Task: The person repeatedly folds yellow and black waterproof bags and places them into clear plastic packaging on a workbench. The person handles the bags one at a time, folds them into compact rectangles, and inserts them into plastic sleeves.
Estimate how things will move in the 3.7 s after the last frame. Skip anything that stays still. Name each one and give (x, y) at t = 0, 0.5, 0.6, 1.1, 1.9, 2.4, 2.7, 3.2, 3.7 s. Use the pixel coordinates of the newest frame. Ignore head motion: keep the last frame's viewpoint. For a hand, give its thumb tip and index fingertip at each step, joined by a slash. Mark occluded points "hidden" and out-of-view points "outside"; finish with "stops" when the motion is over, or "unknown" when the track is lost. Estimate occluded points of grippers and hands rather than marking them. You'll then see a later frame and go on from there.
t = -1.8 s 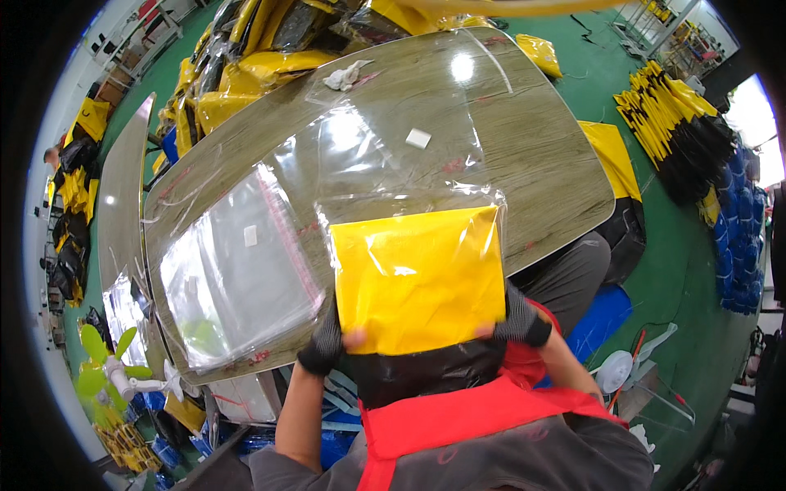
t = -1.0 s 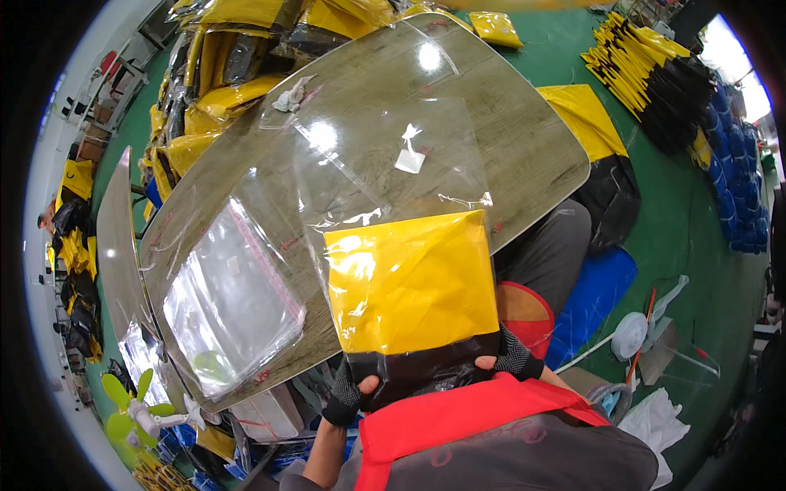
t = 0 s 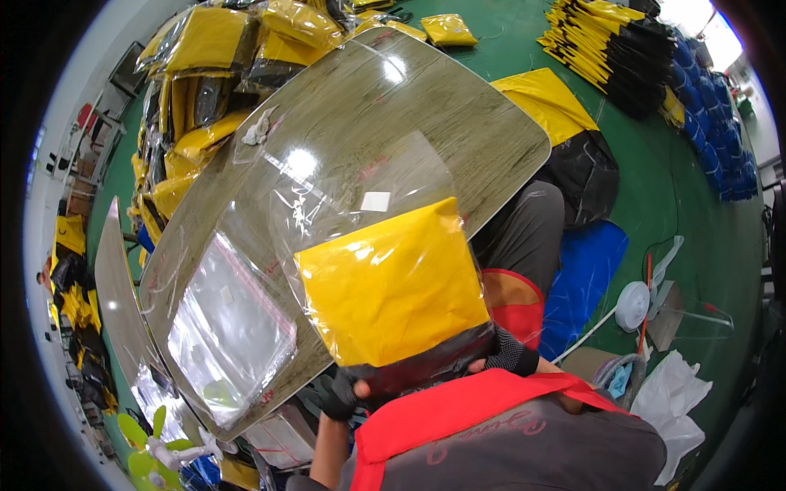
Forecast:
yellow and black waterproof bag: (395, 298) (368, 253) (377, 256) (346, 235) (397, 165) (376, 219) (392, 272) stops
clear plastic sleeve: (383, 258) (346, 252) (355, 255) (324, 239) (397, 161) (362, 188) (381, 249) stops
left hand: (373, 377)/(377, 359) (412, 390)/(403, 342) (388, 320)/(354, 236) (499, 295)/(503, 186) (345, 230)/(294, 165) (128, 286)/(162, 212) (226, 211)/(270, 204) (268, 175)/(296, 172) (294, 180)/(303, 172)
right hand: (470, 358)/(462, 315) (450, 258)/(460, 197) (453, 274)/(462, 198) (442, 246)/(436, 205) (452, 198)/(467, 104) (571, 63)/(556, 49) (460, 86)/(459, 103) (311, 165)/(307, 161) (301, 172)/(308, 168)

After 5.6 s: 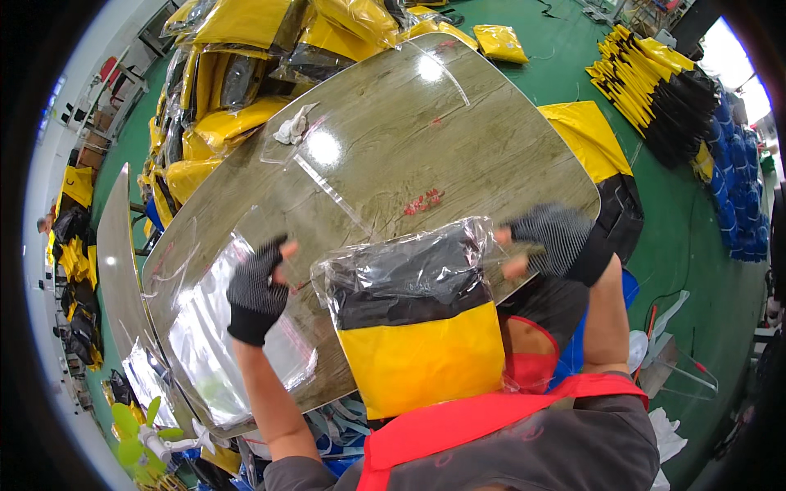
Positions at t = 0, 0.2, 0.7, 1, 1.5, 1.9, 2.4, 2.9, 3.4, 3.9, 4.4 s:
yellow and black waterproof bag: (418, 334) (420, 340) (170, 86) hidden hidden hidden hidden hidden hidden hidden hidden
clear plastic sleeve: (415, 319) (419, 332) (165, 78) hidden hidden hidden hidden hidden hidden hidden hidden
yellow and black waterproof bag: (604, 174) (604, 174) (604, 174) (604, 174) (558, 185) (608, 165) (479, 204) (416, 213) (404, 254) (367, 225) (388, 260)
left hand: (294, 277)/(310, 259) (363, 265)/(363, 235) (139, 173)/(144, 156) (607, 398)/(608, 371) (548, 304)/(530, 322) (497, 281)/(486, 286) (190, 84)/(239, 87) (230, 159)/(236, 157) (196, 251)/(195, 245) (414, 264)/(392, 220) (310, 221)/(299, 199)
right hand: (487, 258)/(478, 237) (427, 276)/(412, 239) (549, 273)/(544, 255) (603, 212)/(596, 214) (500, 237)/(505, 229) (603, 150)/(601, 158) (464, 389)/(444, 386) (587, 131)/(605, 130) (585, 111)/(587, 107) (381, 62)/(357, 45) (489, 274)/(470, 269)

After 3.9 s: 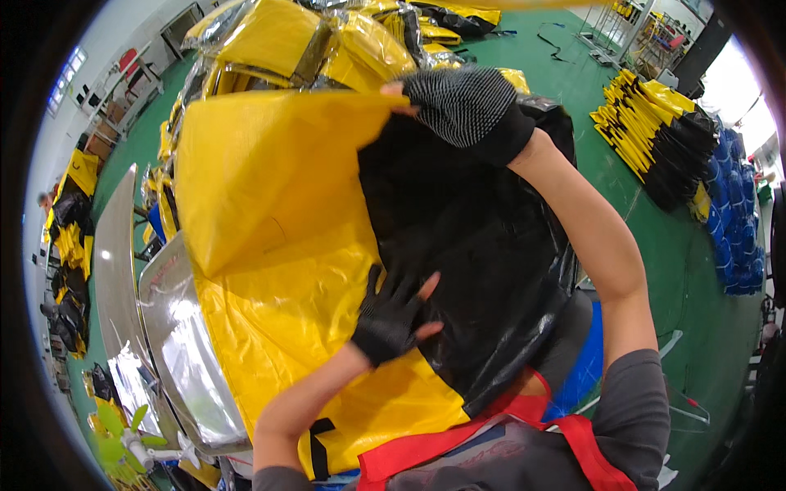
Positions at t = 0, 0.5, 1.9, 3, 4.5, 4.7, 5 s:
yellow and black waterproof bag: (375, 270) (390, 302) (413, 305) (391, 318) (359, 319) (355, 316) (353, 313)
left hand: (417, 308)/(399, 266) (316, 258)/(305, 235) (395, 282)/(384, 244) (225, 364)/(231, 363) (415, 371)/(432, 346) (214, 323)/(185, 314) (218, 324)/(227, 313)
right hand: (405, 118)/(383, 98) (487, 320)/(469, 314) (513, 333)/(509, 301) (476, 252)/(491, 249) (412, 342)/(405, 299) (397, 363)/(391, 303) (357, 340)/(367, 279)

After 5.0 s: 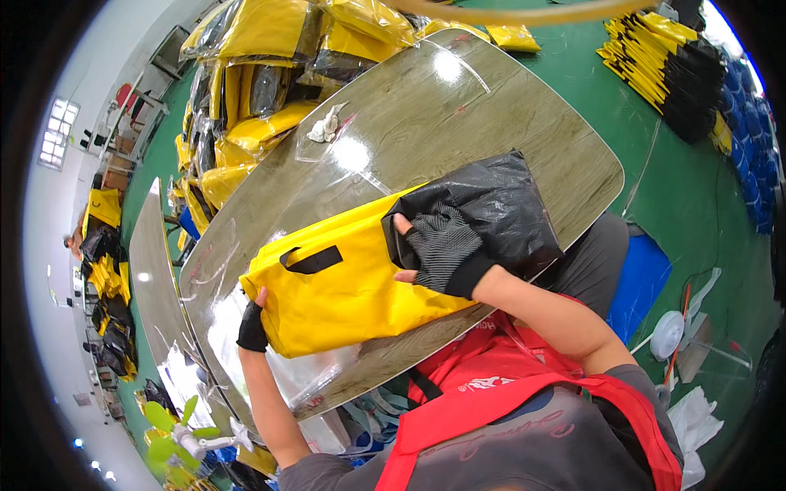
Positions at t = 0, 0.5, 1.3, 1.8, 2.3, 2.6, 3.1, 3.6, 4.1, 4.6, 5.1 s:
yellow and black waterproof bag: (393, 255) (392, 260) (470, 236) (480, 254) (494, 159) (486, 171) (491, 189) (484, 257) (411, 356) (416, 346) (414, 343)
clear plastic sleeve: hidden hidden hidden hidden hidden hidden (376, 253) (376, 264) (332, 265) (342, 221) (372, 217)
left hand: (261, 290)/(270, 280) (266, 306)/(274, 294) (512, 180)/(503, 147) (491, 194)/(498, 168) (470, 200)/(438, 184) (326, 128)/(303, 127) (409, 277)/(393, 248) (365, 283)/(366, 264) (382, 343)/(367, 315) (377, 341)/(355, 313) (347, 343)/(324, 324)
right hand: (399, 278)/(402, 216) (373, 291)/(387, 234) (454, 297)/(443, 288) (528, 270)/(523, 222) (540, 204)/(536, 184) (539, 201)/(530, 183) (555, 196)/(536, 171) (551, 248)/(528, 228) (464, 283)/(465, 278) (453, 253)/(451, 248) (470, 295)/(474, 291)

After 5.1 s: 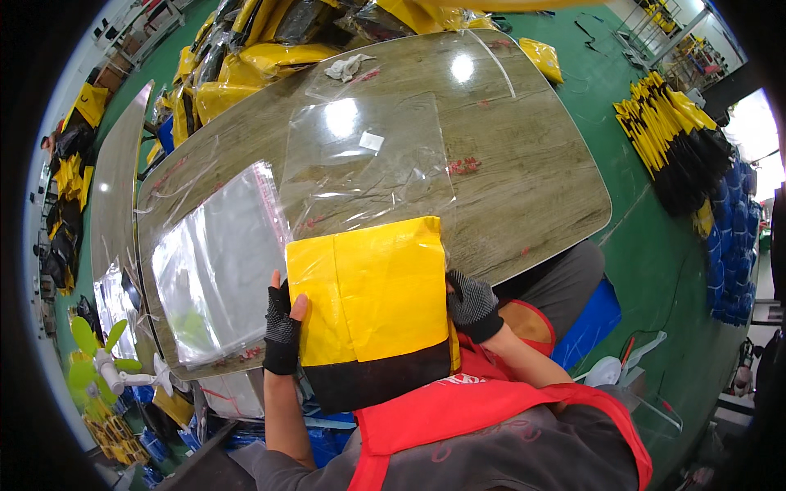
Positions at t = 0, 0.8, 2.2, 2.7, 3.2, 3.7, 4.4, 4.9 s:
yellow and black waterproof bag: (372, 313) (420, 304) (485, 249) (536, 196) (553, 150) (553, 176) (554, 343) (445, 297)
clear plastic sleeve: (366, 172) (423, 248) (457, 233) (514, 166) (534, 121) (548, 172) (557, 304) (444, 262)
left hand: (302, 296)/(280, 271) (373, 299)/(375, 278) (453, 327)/(463, 269) (555, 291)/(546, 219) (478, 330)/(487, 293) (469, 180)/(444, 114) (248, 139)/(311, 156) (358, 143)/(380, 145)
right hand: (442, 278)/(444, 276) (473, 287)/(467, 268) (555, 282)/(549, 249) (574, 263)/(580, 246) (616, 221)/(624, 192) (642, 192)/(615, 178) (717, 204)/(686, 208) (410, 147)/(411, 142)

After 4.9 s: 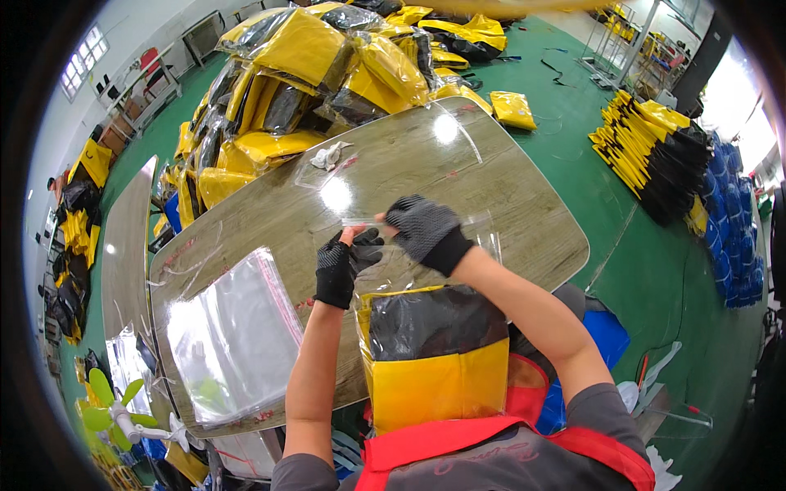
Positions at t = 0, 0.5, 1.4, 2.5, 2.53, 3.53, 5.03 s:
yellow and black waterproof bag: (436, 356) (436, 345) (446, 340) (152, 104) (158, 103) hidden hidden
clear plastic sleeve: (432, 325) (436, 324) (444, 337) (148, 107) (155, 105) hidden hidden
thin adhesive backing strip: (411, 221) (574, 134) (475, 202) (361, 184) (363, 184) hidden hidden
left hand: (346, 228)/(366, 227) (338, 224)/(359, 223) (330, 310)/(342, 294) (126, 157)/(140, 144) (145, 140)/(158, 132) (501, 338)/(524, 302) (607, 284)/(582, 285)
right hand: (390, 228)/(391, 223) (616, 125)/(610, 123) (526, 308)/(514, 297) (317, 206)/(319, 199) (328, 199)/(329, 194) (465, 398)/(477, 391) (710, 217)/(706, 206)

